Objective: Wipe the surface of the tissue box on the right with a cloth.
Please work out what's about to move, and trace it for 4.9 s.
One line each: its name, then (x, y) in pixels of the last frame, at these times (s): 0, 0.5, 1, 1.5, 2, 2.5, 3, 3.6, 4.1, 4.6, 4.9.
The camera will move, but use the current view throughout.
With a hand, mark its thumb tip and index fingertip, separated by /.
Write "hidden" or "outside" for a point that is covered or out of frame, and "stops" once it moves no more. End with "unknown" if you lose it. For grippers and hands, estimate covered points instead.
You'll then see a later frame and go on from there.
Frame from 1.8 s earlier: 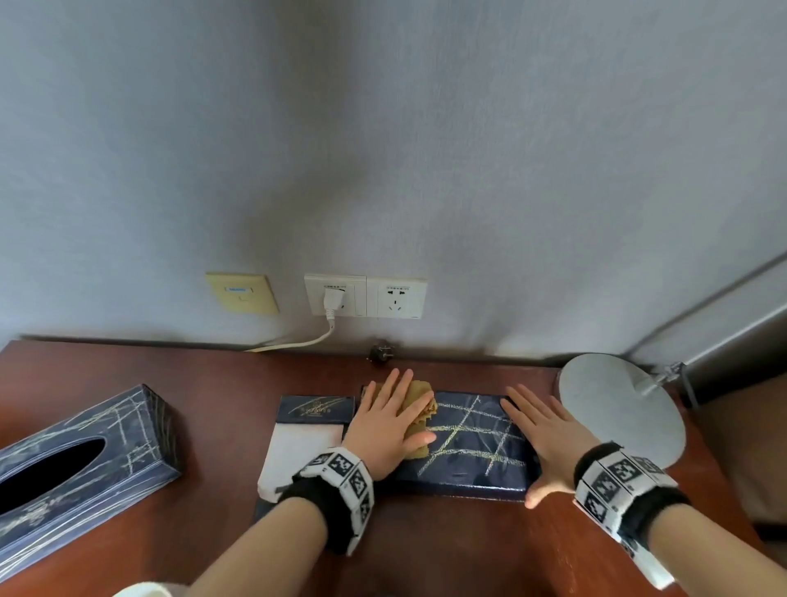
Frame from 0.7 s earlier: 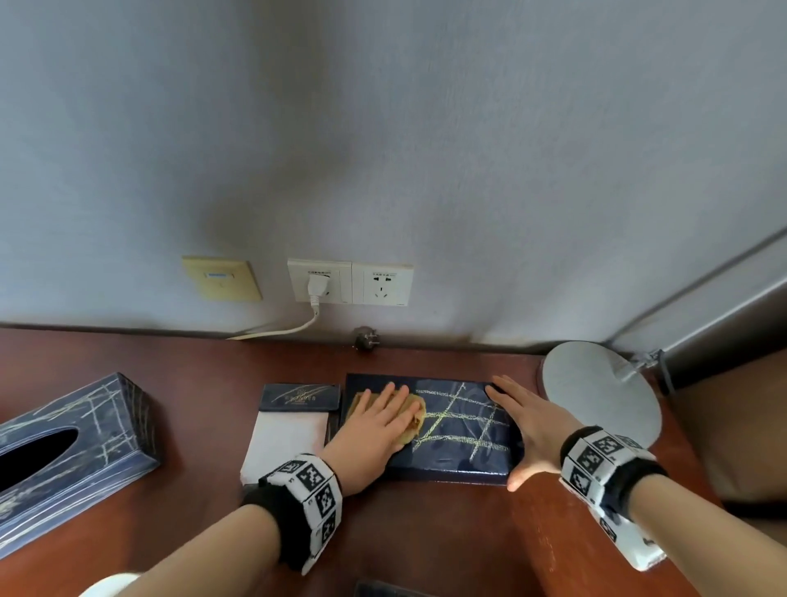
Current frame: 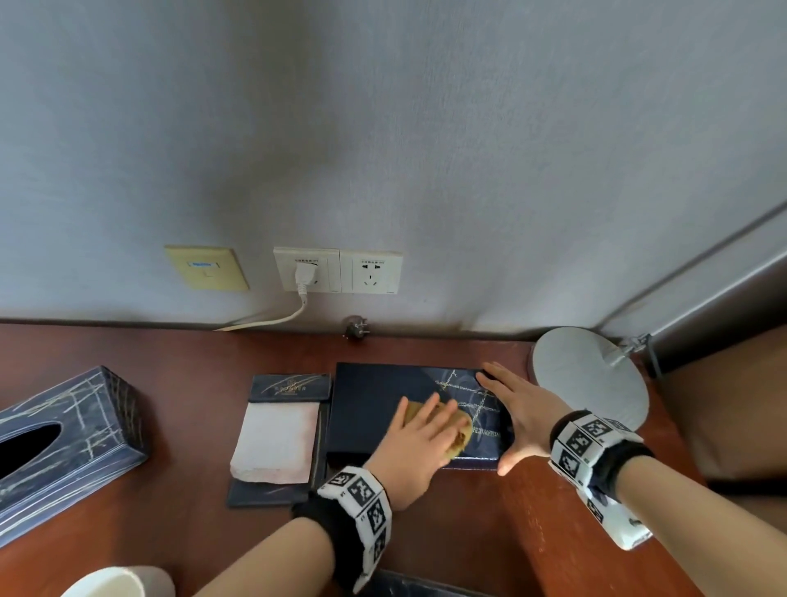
yellow cloth: (450, 426) (441, 362) (492, 448) (456, 461) (455, 398) (478, 388) (514, 432) (540, 395) (534, 390) (535, 369) (523, 383)
dark blue empty tissue box: (418, 415) (420, 413) (414, 411) (417, 412) (420, 414) (420, 414) (417, 415) (429, 396) (423, 395) (431, 403) (435, 391)
left hand: (435, 450)/(462, 408) (426, 379)/(440, 338) (490, 470)/(504, 429) (453, 425)/(445, 380) (402, 445)/(416, 377) (401, 444)/(414, 378) (336, 466)/(320, 370) (354, 373)/(339, 352) (355, 402)/(341, 337) (363, 359)/(349, 332) (386, 428)/(355, 331)
right hand: (491, 469)/(474, 364) (494, 471)/(475, 353) (493, 465)/(478, 355) (450, 433)/(444, 378) (479, 428)/(453, 401) (468, 461)/(461, 389) (503, 434)/(505, 392) (508, 402)/(517, 382) (502, 416)/(511, 361) (505, 372)/(514, 358) (497, 406)/(515, 354)

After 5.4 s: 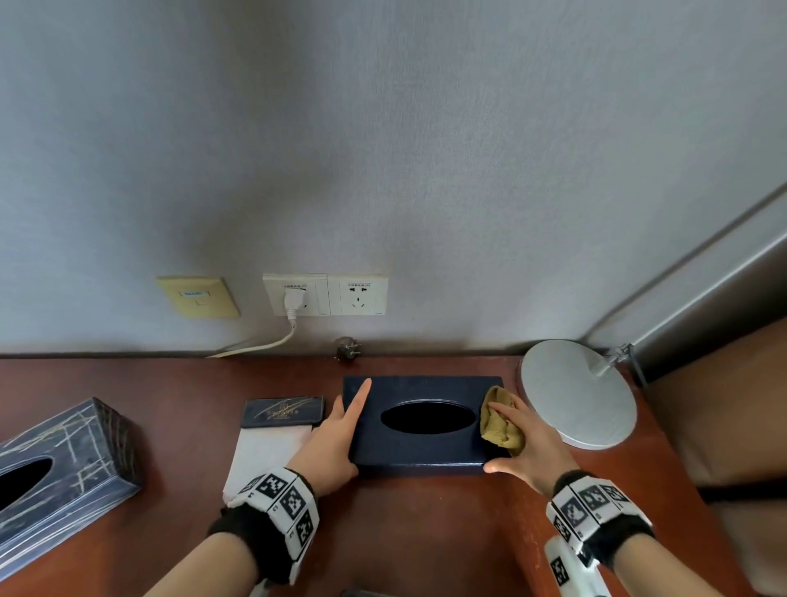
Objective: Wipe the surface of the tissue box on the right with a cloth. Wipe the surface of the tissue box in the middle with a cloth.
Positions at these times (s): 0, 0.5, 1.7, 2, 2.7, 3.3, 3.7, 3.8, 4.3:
yellow cloth: (499, 421) (503, 432) outside outside (514, 553) outside outside outside (379, 551)
dark blue empty tissue box: (427, 422) (430, 439) (435, 452) stops
left hand: (356, 460)/(368, 372) (358, 486)/(368, 393) outside/(347, 576) outside/(359, 540) (342, 588)/(350, 518) (403, 589)/(412, 535) outside/(412, 549) outside/(396, 571) (341, 594)/(375, 513)
right hand: (482, 469)/(486, 400) (504, 457)/(491, 419) outside outside/(550, 568) (533, 570)/(497, 519) outside/(443, 545) outside/(521, 544) stops

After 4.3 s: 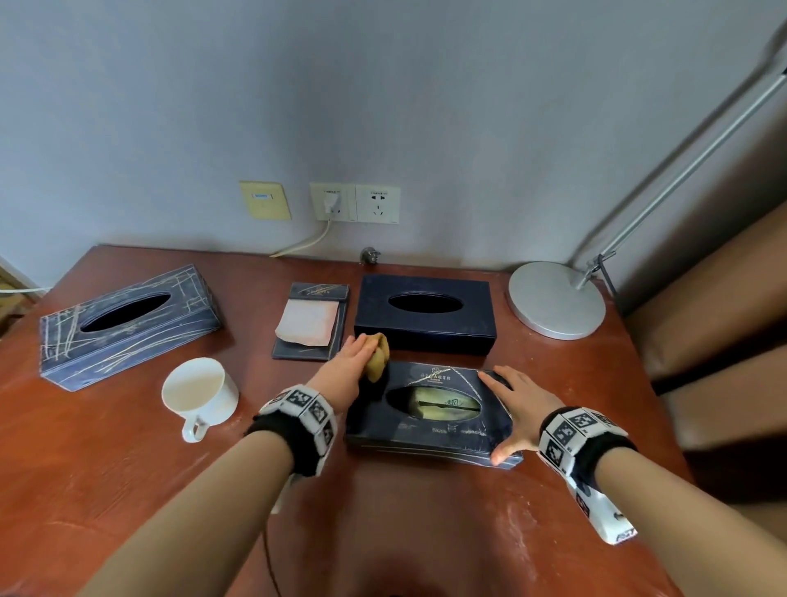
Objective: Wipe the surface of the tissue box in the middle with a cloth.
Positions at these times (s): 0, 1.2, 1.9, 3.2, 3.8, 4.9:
yellow cloth: (376, 356) (413, 351) (425, 394) (482, 378) (506, 395) (479, 425)
left hand: (349, 375)/(376, 333) (384, 366)/(418, 329) (437, 416)/(411, 330) (399, 433)/(387, 353) (374, 447)/(385, 356) (379, 444)/(387, 356)
right hand: (487, 461)/(478, 368) (488, 460)/(480, 369) (410, 388)/(410, 352) (495, 377)/(475, 346) (523, 391)/(491, 372) (499, 446)/(464, 409)

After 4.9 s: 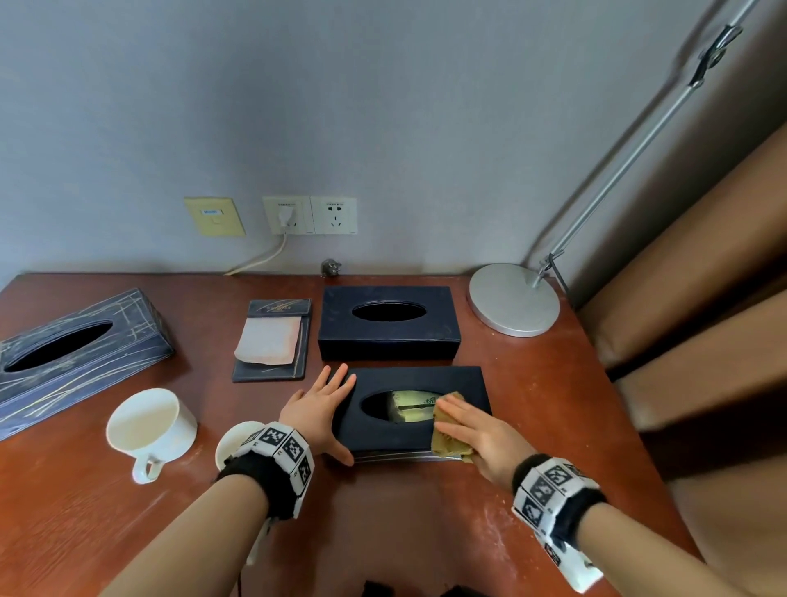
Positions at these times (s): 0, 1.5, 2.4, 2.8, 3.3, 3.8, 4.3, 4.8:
yellow cloth: (450, 428) (504, 376) (373, 383) (380, 388) (347, 362) (395, 356) (423, 359) (451, 367)
dark blue tissue box with green tissue pack: (408, 411) (413, 394) (410, 399) (419, 393) stops
left hand: (351, 459)/(354, 368) (329, 365)/(329, 351) (355, 339)/(367, 321) (390, 397)/(377, 346) (324, 372)/(360, 337) (374, 360)/(404, 329) (405, 363)/(435, 328) (435, 368)/(460, 332)
right hand: (471, 448)/(435, 414) (487, 370)/(493, 363) (400, 376)/(408, 315) (474, 407)/(470, 342) (473, 408)/(468, 347) (474, 406)/(467, 349) (475, 407)/(468, 348) (475, 409)/(478, 327)

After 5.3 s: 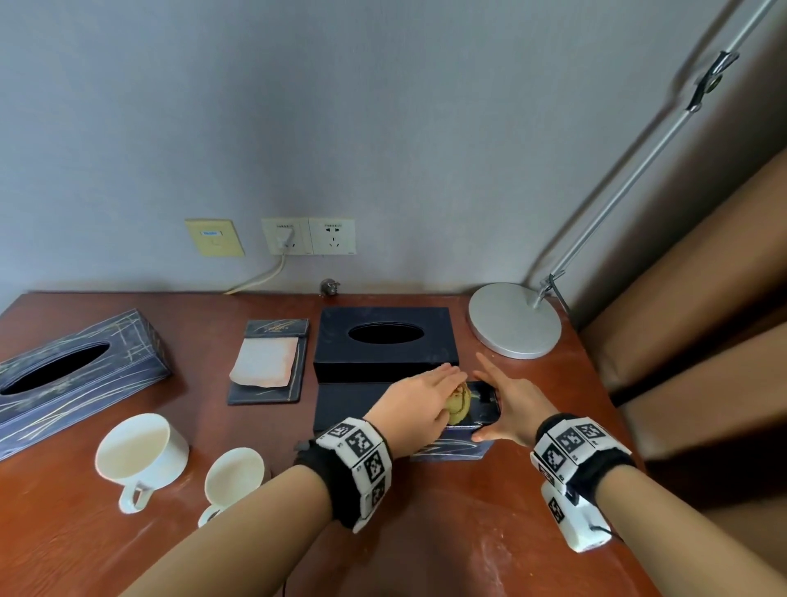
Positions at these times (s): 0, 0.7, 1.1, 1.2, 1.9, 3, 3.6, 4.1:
yellow cloth: (457, 402) (483, 409) (451, 418) (453, 416) (513, 447) (454, 350) (355, 346) (422, 360)
dark blue tissue box with green tissue pack: (403, 421) (398, 419) (398, 419) (397, 419) (401, 418) (379, 391) (378, 407) (380, 396)
left hand: (444, 405)/(467, 366) (476, 427)/(474, 344) (463, 463)/(442, 353) (453, 457)/(440, 349) (480, 432)/(473, 352) (365, 397)/(364, 328) (367, 397)/(358, 326) (365, 400)/(353, 331)
right hand: (472, 440)/(477, 348) (497, 369)/(479, 357) (443, 420)/(446, 370) (454, 425)/(447, 376) (520, 438)/(507, 414) (451, 328)/(446, 319) (362, 331)/(335, 294) (435, 367)/(411, 343)

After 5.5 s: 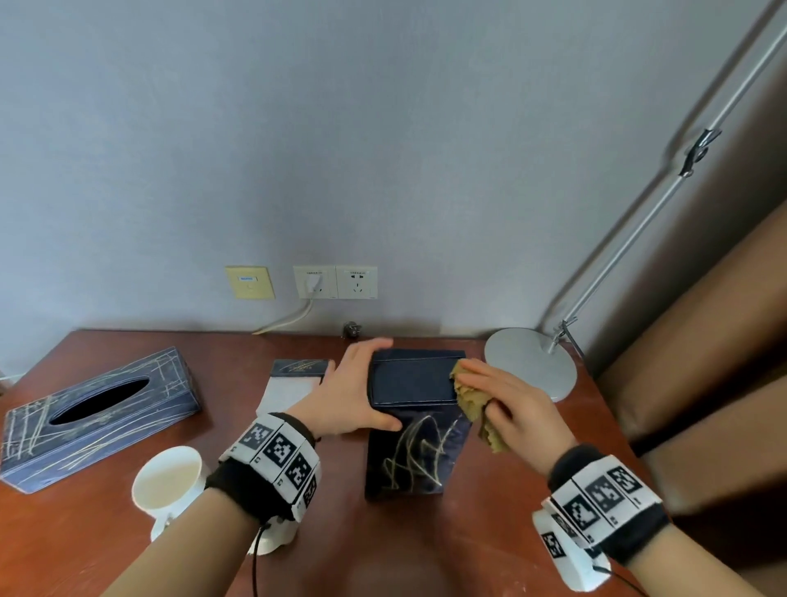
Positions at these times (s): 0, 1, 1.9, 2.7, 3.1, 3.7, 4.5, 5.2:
yellow cloth: (476, 401) (519, 445) (495, 404) (398, 430) (389, 439) (388, 461) (429, 399) (464, 424)
dark blue tissue box with green tissue pack: (414, 426) (418, 444) (425, 445) (430, 444) (426, 447) (422, 448) (427, 442) (419, 442)
left hand: (407, 425)/(393, 341) (362, 459)/(366, 371) (365, 478)/(363, 392) (414, 432)/(389, 383) (383, 467)/(396, 443) (371, 490)/(395, 459) (424, 410)/(433, 380) (469, 430)/(475, 400)
right hand: (489, 399)/(454, 373) (525, 427)/(506, 413) (494, 377)/(473, 366) (476, 469)/(463, 399) (481, 465)/(467, 401) (479, 465)/(466, 402) (477, 461)/(472, 395) (493, 471)/(498, 389)

